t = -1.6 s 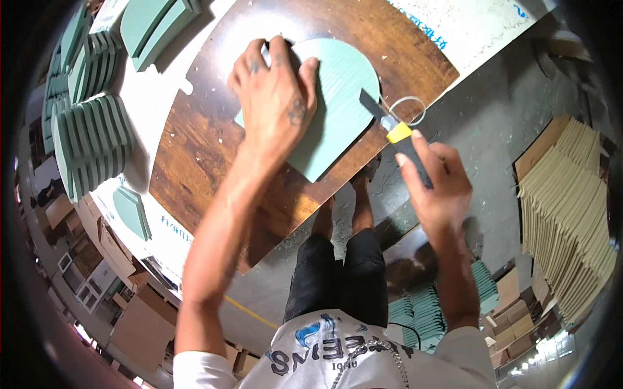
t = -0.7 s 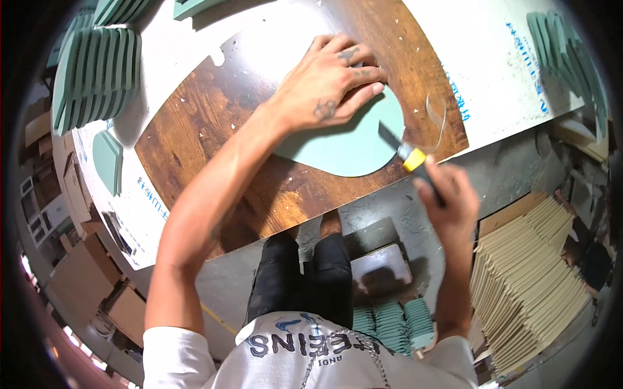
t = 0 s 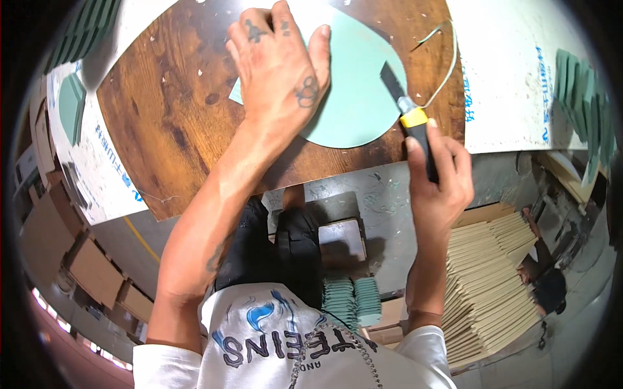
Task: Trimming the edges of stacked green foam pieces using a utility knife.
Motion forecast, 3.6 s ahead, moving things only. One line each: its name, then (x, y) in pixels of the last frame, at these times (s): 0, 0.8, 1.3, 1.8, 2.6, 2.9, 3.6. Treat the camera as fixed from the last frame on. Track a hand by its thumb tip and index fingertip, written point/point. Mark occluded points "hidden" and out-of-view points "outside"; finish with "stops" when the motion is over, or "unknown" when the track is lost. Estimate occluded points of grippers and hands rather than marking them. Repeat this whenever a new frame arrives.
yellow and black utility knife: (413, 119) (430, 7) (390, 179) (390, 188) (384, 194) (385, 185) (353, 208)
green arch-shaped foam piece: (336, 83) (329, 84) (335, 84) (340, 128) (342, 140) (340, 139) (331, 137)
left hand: (322, 34)/(287, 3) (338, 46)/(307, 25) (360, 44)/(333, 2) (361, 92)/(372, 59) (365, 105)/(373, 69) (367, 106)/(373, 68) (365, 95)/(358, 59)
right hand: (409, 143)/(428, 123) (437, 33)/(445, 11) (383, 203)/(403, 176) (345, 176)/(370, 176) (340, 191)/(361, 176) (350, 184)/(359, 172) (340, 229)/(368, 207)

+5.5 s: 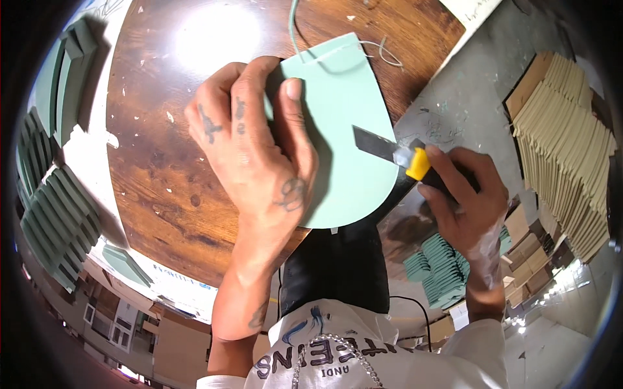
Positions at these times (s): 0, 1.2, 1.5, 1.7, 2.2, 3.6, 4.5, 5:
yellow and black utility knife: (418, 164) (381, 67) outside (447, 54) (410, 169) (518, 237) (371, 156) (390, 161)
green arch-shaped foam piece: (326, 136) (328, 137) (338, 157) (336, 157) (329, 158) (475, 203) (246, 73) (266, 68)
left hand: (298, 80)/(269, 64) (285, 86)/(272, 63) (303, 103)/(305, 80) (296, 112)/(318, 78) (365, 131)/(381, 78) (417, 161)/(406, 114) (246, 28)/outside (225, 19)/(185, 7)
right hand: (421, 189)/(427, 149) (390, 101)/(394, 55) (387, 20)/outside (426, 82)/(450, 48) (370, 185)/(374, 162) (502, 237)/(501, 222) (375, 202)/(397, 158) (392, 190)/(404, 169)

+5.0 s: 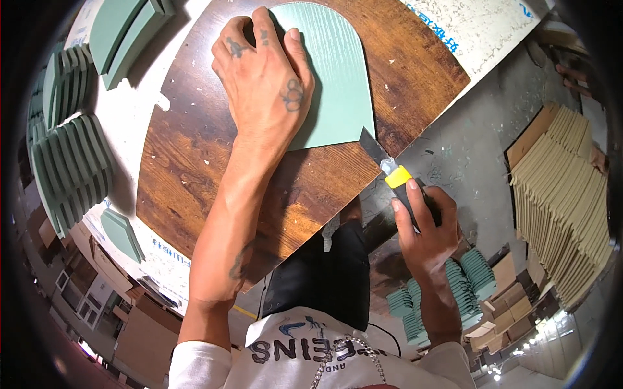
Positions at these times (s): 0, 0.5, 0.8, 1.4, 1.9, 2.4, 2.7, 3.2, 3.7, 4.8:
yellow and black utility knife: (397, 177) (398, 144) (389, 77) (400, 111) (411, 98) (403, 58) (385, 30) (388, 23) (392, 21) outside
green arch-shaped foam piece: (316, 83) (318, 82) (312, 76) (302, 79) (305, 76) (303, 72) (291, 66) (270, 42) (275, 46) (218, 60)
left hand: (297, 35)/(264, 12) (273, 45)/(254, 10) (276, 48)/(254, 12) (290, 33)/(262, 19) (278, 44)/(262, 24) (283, 39)/(264, 22) (286, 43)/(268, 20) (271, 4)/outside (256, 75)/(213, 77) (280, 70)/(263, 72)
right hand: (395, 203)/(408, 183) (398, 175)/(408, 144) (394, 112)/(398, 79) (402, 144)/(412, 114) (416, 125)/(421, 89) (417, 89)/(412, 48) (408, 52)/(392, 16) (416, 42)/(390, 6) (419, 40)/(390, 3) outside

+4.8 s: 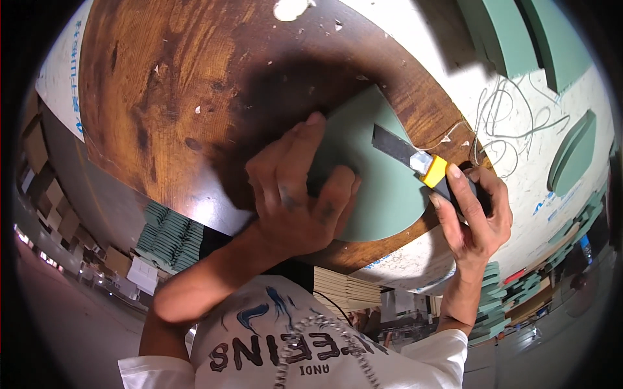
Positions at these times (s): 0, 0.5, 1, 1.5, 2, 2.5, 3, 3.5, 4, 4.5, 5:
yellow and black utility knife: (434, 171) (422, 129) (454, 148) (356, 238) (374, 270) (537, 218) (536, 196) (547, 191) (307, 263) (280, 247) (284, 251)
green arch-shaped foam piece: (365, 170) (352, 173) (354, 190) (372, 225) (366, 246) (578, 203) (567, 166) (568, 149) hidden hidden hidden
green arch-shaped foam piece: hidden hidden hidden hidden hidden hidden hidden hidden (328, 201) (344, 211) (337, 220)
left hand: (343, 174)/(342, 166) (351, 178)/(351, 167) (353, 170)/(378, 130) (355, 206)/(406, 152) (352, 222)/(347, 198) (507, 74)/(479, 86) unknown
right hand: (427, 197)/(450, 165) (422, 160)/(441, 121) (428, 163)/(477, 145) (336, 236)/(346, 232) (371, 256)/(371, 237) (553, 200)/(549, 203) (549, 180)/(535, 183) (554, 181)/(541, 176) (304, 271)/(310, 254) (260, 252)/(283, 257) (267, 249)/(290, 262)

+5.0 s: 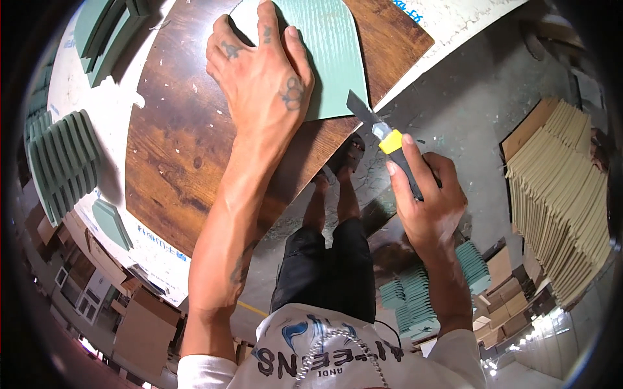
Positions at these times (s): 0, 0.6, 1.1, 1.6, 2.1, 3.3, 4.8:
yellow and black utility knife: (390, 142) (376, 30) (395, 46) (388, 4) outside outside outside
green arch-shaped foam piece: (316, 58) (306, 55) (293, 34) (285, 29) (257, 6) (230, 31) (220, 28)
left hand: (289, 35)/(262, 5) (290, 45)/(277, 12) outside (271, 7)/outside (267, 20)/outside (259, 26)/(206, 38) (267, 28)/(206, 44)
right hand: (389, 167)/(401, 138) (388, 50)/(388, 22) (403, 67)/(407, 39) (403, 19)/outside outside outside outside

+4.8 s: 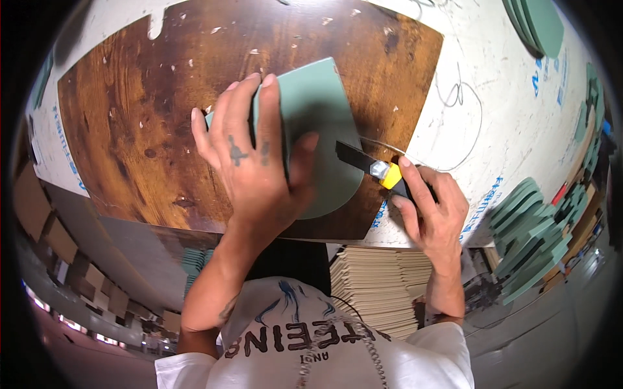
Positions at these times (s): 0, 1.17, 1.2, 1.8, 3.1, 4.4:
yellow and black utility knife: (390, 176) (377, 138) (376, 133) (365, 100) (284, 235) (286, 237)
green arch-shaped foam piece: (297, 136) (313, 144) (312, 144) (314, 144) (297, 192) (327, 168)
left hand: (316, 136)/(273, 79) (328, 137)/(276, 76) (328, 135)/(277, 77) (308, 98)/(281, 81) (301, 193)/(327, 161) (368, 175)/(398, 119)
right hand: (391, 198)/(403, 159) (382, 160)/(398, 120) (382, 159)/(398, 118) (381, 128)/(386, 79) (263, 225)/(270, 216) (268, 244)/(292, 249)

